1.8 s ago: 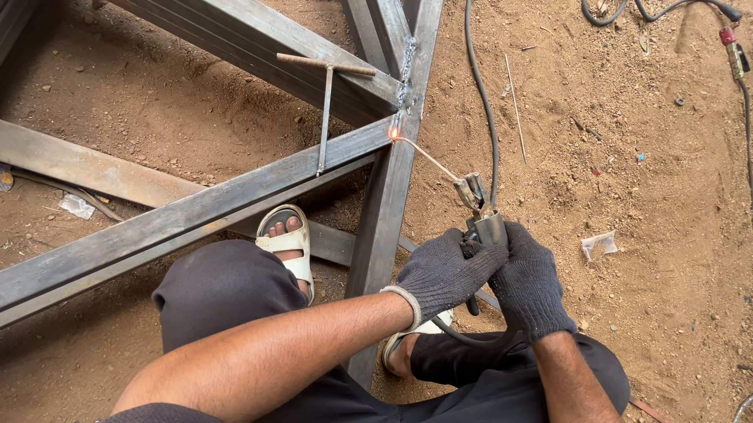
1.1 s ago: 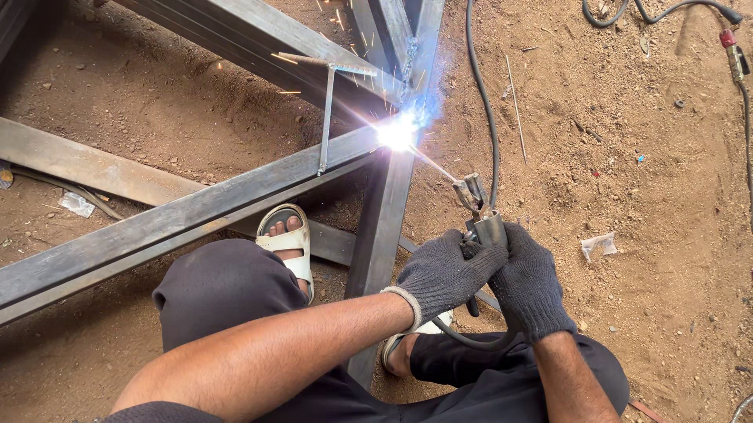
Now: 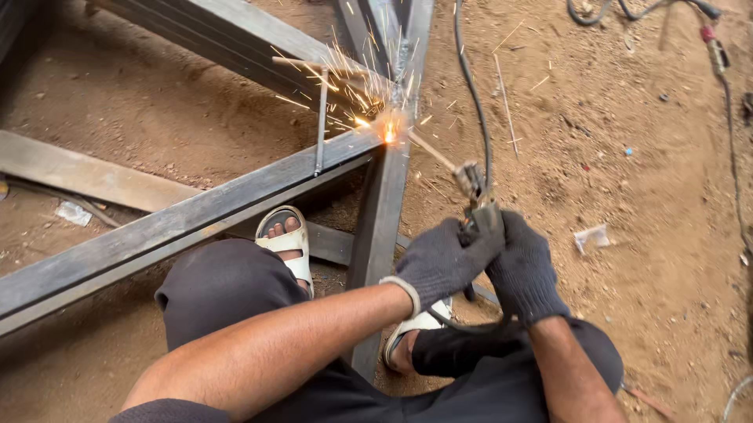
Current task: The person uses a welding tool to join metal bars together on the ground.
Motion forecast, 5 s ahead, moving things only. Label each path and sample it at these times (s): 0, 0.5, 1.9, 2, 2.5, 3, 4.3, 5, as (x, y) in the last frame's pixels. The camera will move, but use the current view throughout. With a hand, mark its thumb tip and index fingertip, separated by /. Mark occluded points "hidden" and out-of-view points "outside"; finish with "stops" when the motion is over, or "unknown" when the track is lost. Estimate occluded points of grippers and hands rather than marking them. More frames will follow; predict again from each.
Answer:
welding electrode holder with rod: (485, 216) (506, 158) (492, 169) (492, 172) (479, 172) (475, 170) stops
left hand: (507, 237)/(475, 251) (497, 155)/(479, 177) (504, 185)/(465, 189) (501, 185)/(463, 187) (489, 190)/(452, 203) (484, 190)/(451, 199) stops
right hand: (480, 233)/(489, 224) (480, 178)/(517, 145) (460, 187)/(499, 152) (457, 194)/(504, 165) (445, 195)/(498, 161) (440, 187)/(496, 152) (451, 190)/(495, 154) (448, 190)/(489, 155)

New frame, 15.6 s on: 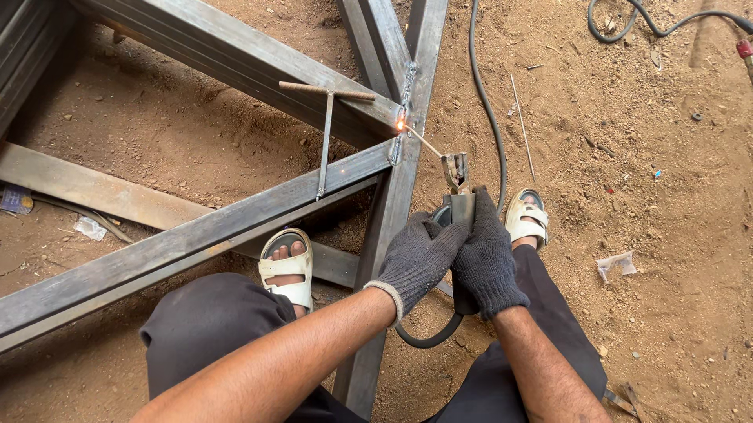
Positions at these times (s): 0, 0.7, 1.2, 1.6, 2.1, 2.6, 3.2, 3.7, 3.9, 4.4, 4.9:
welding electrode holder with rod: (461, 206) (460, 206) (484, 192) (498, 141) (476, 139) (472, 136) stops
left hand: (468, 229)/(440, 236) (467, 229)/(440, 240) (479, 188)/(459, 207) (505, 157)/(465, 159) (499, 192)/(424, 166) (498, 193)/(423, 169) (494, 186)/(428, 164) (490, 185)/(438, 173) (489, 185)/(434, 171) stops
right hand: (439, 227)/(482, 188) (435, 231)/(477, 191) (463, 202)/(491, 173) (465, 180)/(502, 145) (455, 178)/(484, 151) (453, 171)/(484, 142) (460, 168)/(486, 140) (452, 168)/(481, 145) (452, 169)/(481, 146) (468, 165)/(482, 138) (454, 172)/(483, 147)

